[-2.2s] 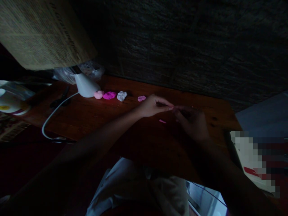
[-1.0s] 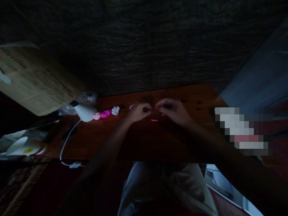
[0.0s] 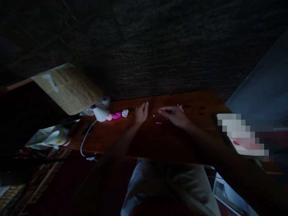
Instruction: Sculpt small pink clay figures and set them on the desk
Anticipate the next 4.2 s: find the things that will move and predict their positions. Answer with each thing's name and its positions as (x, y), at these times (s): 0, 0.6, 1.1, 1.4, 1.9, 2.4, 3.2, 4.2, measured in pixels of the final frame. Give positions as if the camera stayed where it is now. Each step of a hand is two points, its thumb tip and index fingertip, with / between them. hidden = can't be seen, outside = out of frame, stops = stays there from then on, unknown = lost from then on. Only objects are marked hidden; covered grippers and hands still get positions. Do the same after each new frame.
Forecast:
left hand: (149, 103)/(147, 110) (146, 104)/(145, 112) (161, 115)/(160, 110) (161, 115)/(161, 112) (159, 112)/(160, 111) (160, 115)/(159, 113) (161, 115)/(159, 114) (163, 119)/(161, 116)
right hand: (157, 111)/(157, 113) (156, 112)/(161, 118) (155, 114)/(154, 115) (157, 110)/(157, 113) (157, 110)/(158, 110) (157, 110)/(158, 110) (158, 112)/(159, 112) (156, 116)/(156, 115)

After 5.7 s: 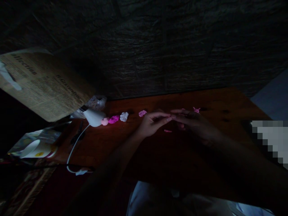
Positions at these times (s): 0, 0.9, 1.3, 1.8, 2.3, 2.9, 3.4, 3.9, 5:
left hand: (171, 120)/(171, 119) (171, 119)/(169, 120) (170, 117)/(168, 120) (171, 115)/(170, 118) (171, 115)/(171, 119) (170, 115)/(169, 118) (169, 114)/(167, 120) (169, 115)/(166, 121) (169, 114)/(168, 123)
right hand: (170, 116)/(169, 113) (169, 119)/(169, 115) (168, 119)/(166, 118) (167, 119)/(164, 117) (169, 118)/(166, 116) (169, 119)/(164, 117) (168, 120)/(163, 120) (168, 120)/(163, 120) (168, 119)/(165, 116)

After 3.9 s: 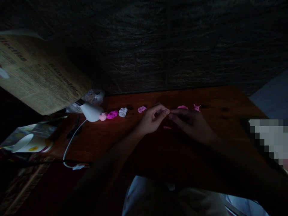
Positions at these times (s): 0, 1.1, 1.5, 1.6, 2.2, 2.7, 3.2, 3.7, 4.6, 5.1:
small pink clay piece: (170, 112) (171, 111) (175, 109) (175, 109) (174, 108) (171, 111) (172, 112) (171, 110) stops
right hand: (169, 116)/(163, 116) (169, 115)/(166, 112) (172, 112)/(171, 110) (172, 112)/(171, 111) (172, 110)/(172, 110) (172, 110)/(172, 112) (172, 112)/(170, 115) (171, 110)/(167, 112) (169, 111)/(168, 116) (168, 111)/(168, 114)

